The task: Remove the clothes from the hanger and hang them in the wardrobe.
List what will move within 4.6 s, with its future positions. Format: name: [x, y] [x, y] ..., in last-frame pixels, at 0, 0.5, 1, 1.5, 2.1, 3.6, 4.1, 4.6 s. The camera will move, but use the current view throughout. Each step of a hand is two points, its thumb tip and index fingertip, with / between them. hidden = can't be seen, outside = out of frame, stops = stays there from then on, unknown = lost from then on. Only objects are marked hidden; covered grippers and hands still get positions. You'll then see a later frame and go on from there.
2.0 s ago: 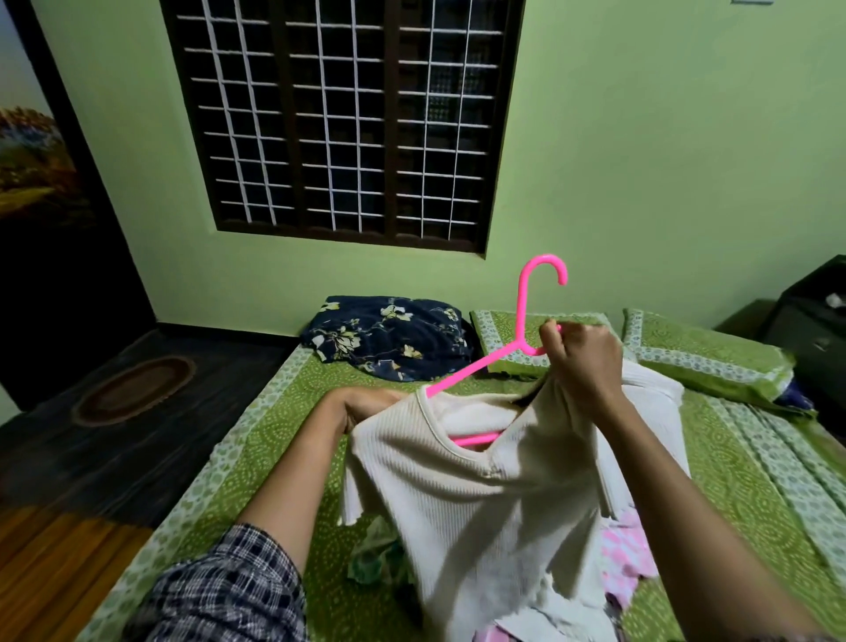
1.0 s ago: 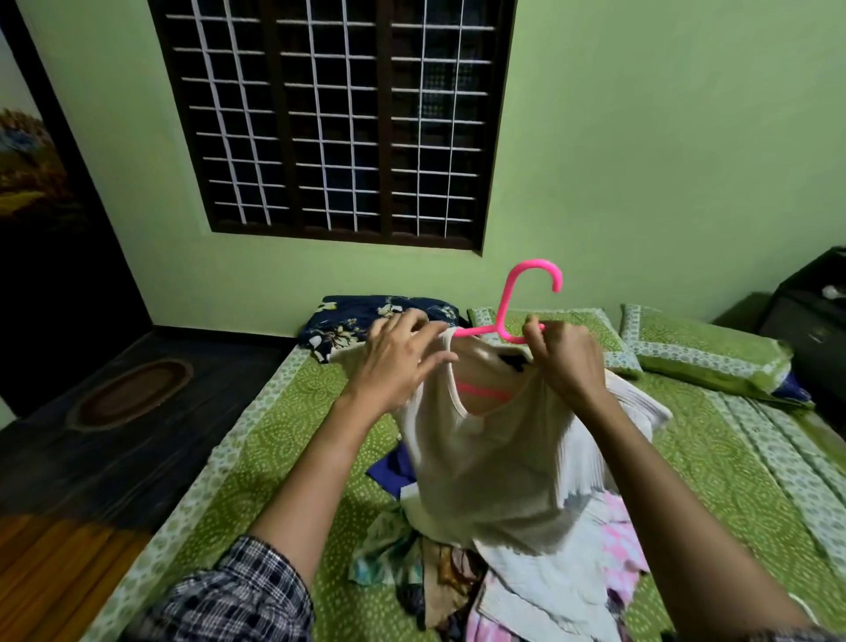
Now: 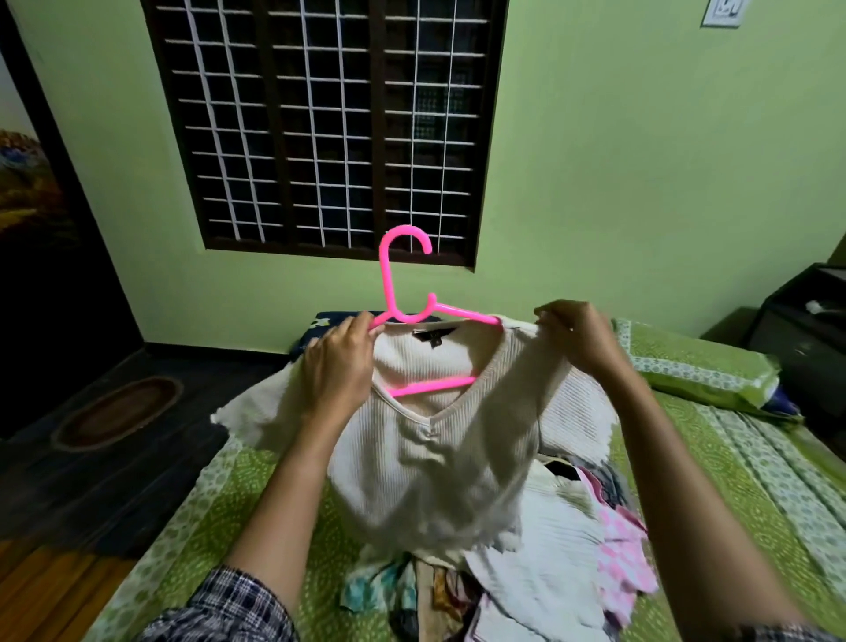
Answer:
pink plastic hanger: [407, 318] [400, 327] [407, 337] [447, 334] [450, 358] hidden hidden hidden
white short-sleeved V-neck top: [430, 457] [421, 472] [414, 498] [428, 500] [433, 517] hidden hidden hidden
left hand: [373, 325]/[367, 326] [366, 332]/[363, 325] [366, 343]/[365, 332] [372, 359]/[349, 361] [431, 350]/[421, 351] unknown
right hand: [542, 311]/[538, 310] [566, 368]/[561, 331] [501, 335]/[494, 332] [471, 318]/[480, 344] [477, 335]/[486, 359] unknown

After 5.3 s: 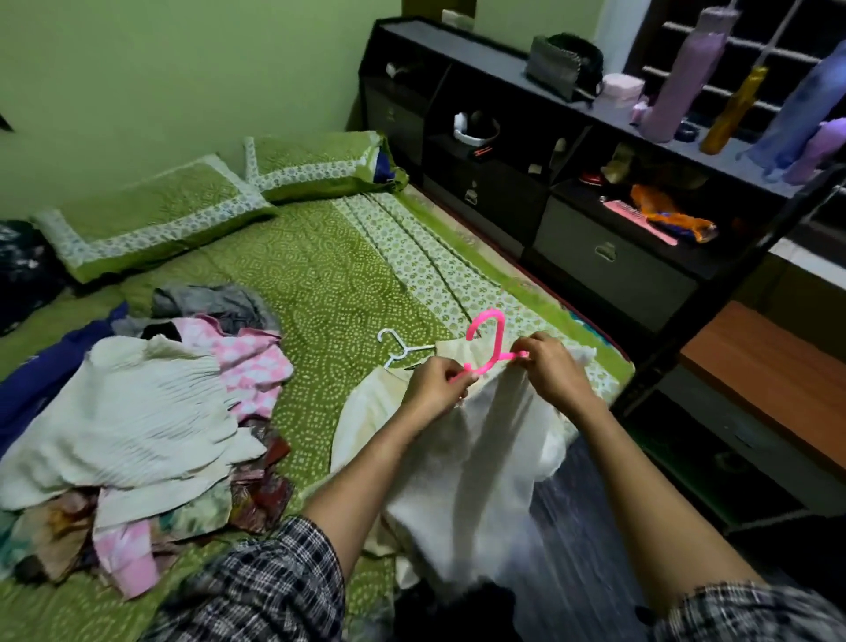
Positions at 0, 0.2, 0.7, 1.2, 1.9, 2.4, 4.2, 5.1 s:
pink plastic hanger: [490, 364] [461, 359] [401, 358] stops
white short-sleeved V-neck top: [469, 470] [467, 450] [446, 436] [431, 446] stops
left hand: [477, 373]/[469, 393] [454, 351]/[451, 364] [398, 333]/[406, 336] [279, 383]/[290, 385] unknown
right hand: [521, 363]/[509, 357] [500, 339]/[490, 337] [428, 329]/[430, 341] [325, 348]/[319, 370] outside unknown

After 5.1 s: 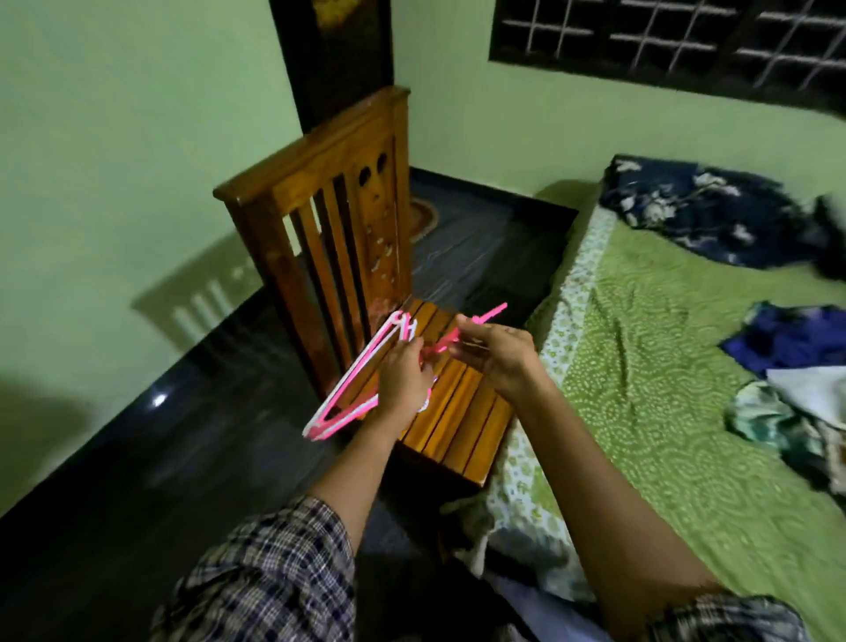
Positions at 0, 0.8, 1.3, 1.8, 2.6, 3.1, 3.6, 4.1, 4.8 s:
pink plastic hanger: [456, 335] outside outside outside outside [787, 336] [778, 342] [791, 343] outside
white ribbed long-sleeved sweater: [813, 393] [813, 393] [813, 393] [813, 393] [813, 393] [813, 393] [813, 393] outside outside
left hand: [427, 362]/[427, 345] outside outside outside outside [791, 327]/[768, 335] [785, 332]/[760, 345] [791, 336]/[778, 343] outside
right hand: [456, 323]/[459, 329] outside outside outside outside [828, 383]/[816, 376] outside/[841, 381] outside outside

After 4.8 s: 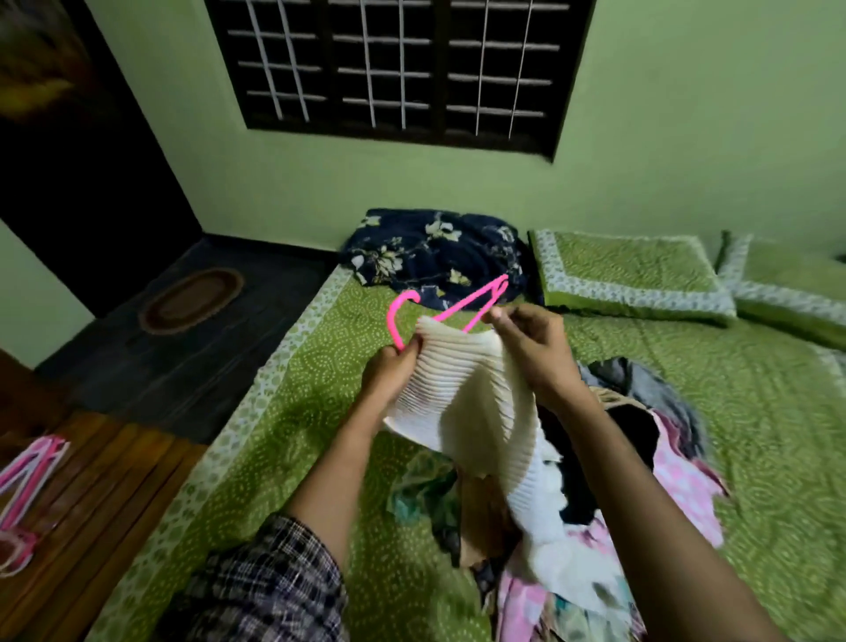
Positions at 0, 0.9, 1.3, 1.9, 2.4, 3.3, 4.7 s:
pink plastic hanger: [434, 322] [305, 228] [331, 253] [363, 263] [437, 304] [387, 265] [433, 303]
white ribbed long-sleeved sweater: [482, 417] [362, 481] [440, 493] [419, 469] [466, 471] [443, 437] [474, 484]
left hand: [417, 331]/[416, 361] [339, 256]/[304, 277] [354, 301]/[349, 311] [416, 304]/[370, 297] [479, 390]/[461, 340] [426, 303]/[395, 299] [483, 335]/[451, 363]
right hand: [491, 312]/[483, 325] [407, 512]/[429, 468] [407, 375]/[413, 374] [515, 438]/[538, 435] [449, 354]/[436, 332] [518, 291]/[511, 314] [429, 348]/[417, 339]

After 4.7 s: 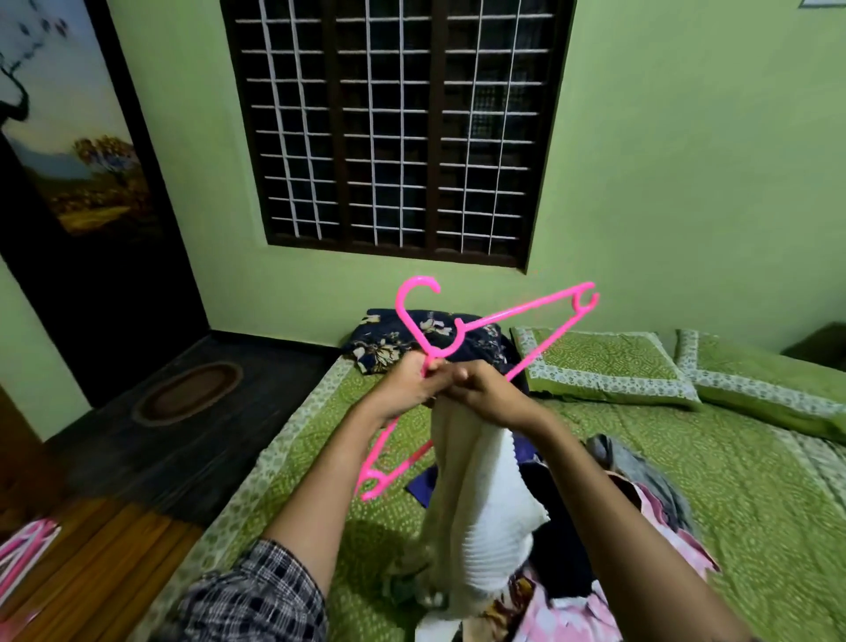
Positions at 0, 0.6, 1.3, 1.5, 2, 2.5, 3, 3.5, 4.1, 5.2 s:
pink plastic hanger: [444, 352] [446, 342] [412, 321] [408, 324] [427, 371] [423, 363] [405, 348] [386, 338] [374, 346] [364, 392]
white ribbed long-sleeved sweater: [476, 503] [444, 511] [408, 493] [411, 501] [455, 528] [449, 519] [411, 503] [405, 505] [430, 477] [529, 516]
left hand: [479, 375]/[458, 393] [468, 397]/[442, 370] [430, 372]/[401, 350] [430, 374]/[397, 352] [439, 409]/[441, 403] [439, 410]/[422, 395] [423, 390]/[402, 378] [403, 377]/[385, 372] [391, 385]/[383, 375] [362, 376]/[336, 407]
right hand: [440, 389]/[429, 386] [484, 460]/[488, 462] [439, 439]/[436, 417] [444, 427]/[446, 434] [438, 413]/[432, 411] [465, 423]/[467, 419] [447, 440]/[454, 438] [475, 479]/[483, 484] [527, 424]/[529, 426] [541, 375]/[545, 373]

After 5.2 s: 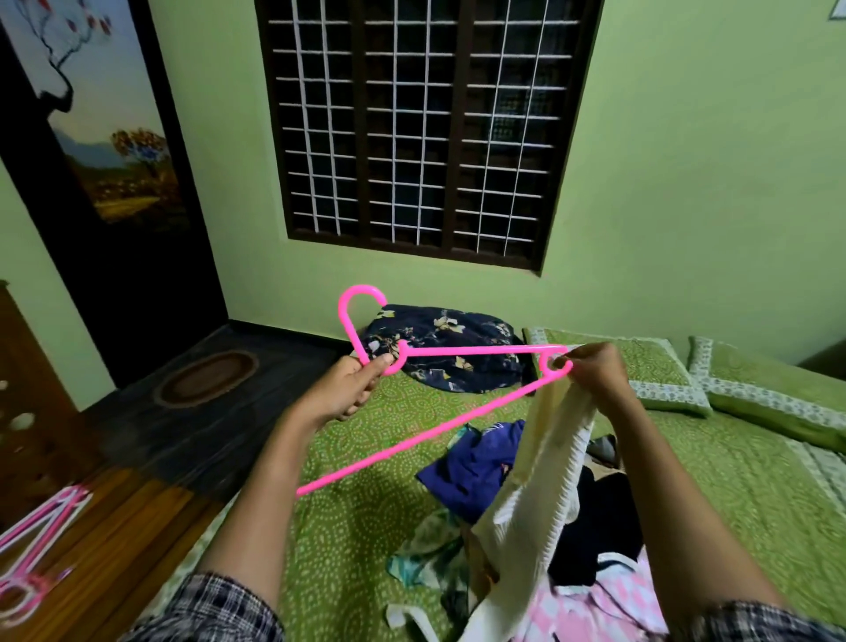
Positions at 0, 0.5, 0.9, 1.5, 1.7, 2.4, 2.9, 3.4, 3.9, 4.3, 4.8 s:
pink plastic hanger: [393, 368] [392, 385] [426, 394] [427, 371] [442, 360] [458, 352] [481, 337] [531, 368] [504, 376] [484, 342] [480, 329]
white ribbed long-sleeved sweater: [539, 496] [531, 504] [490, 506] [505, 480] [529, 499] [532, 504] [529, 502] [550, 491] [495, 490] [478, 461] [470, 452]
left hand: [390, 354]/[367, 380] [393, 375]/[367, 401] [424, 388]/[404, 414] [432, 360]/[411, 383] [438, 356]/[407, 372] [487, 385]/[497, 380] [452, 477]/[450, 474] [406, 444]/[412, 439] [452, 365]/[459, 348] [466, 335]/[451, 327] [474, 330]/[458, 330]
right hand: [556, 365]/[559, 364] [539, 369]/[532, 372] [463, 371]/[452, 351] [439, 365]/[480, 371] [453, 350]/[499, 370] [470, 341]/[517, 369] [501, 325]/[535, 362] [554, 346]/[575, 379] [526, 354]/[544, 384] [501, 332]/[515, 364] [485, 320]/[492, 335]

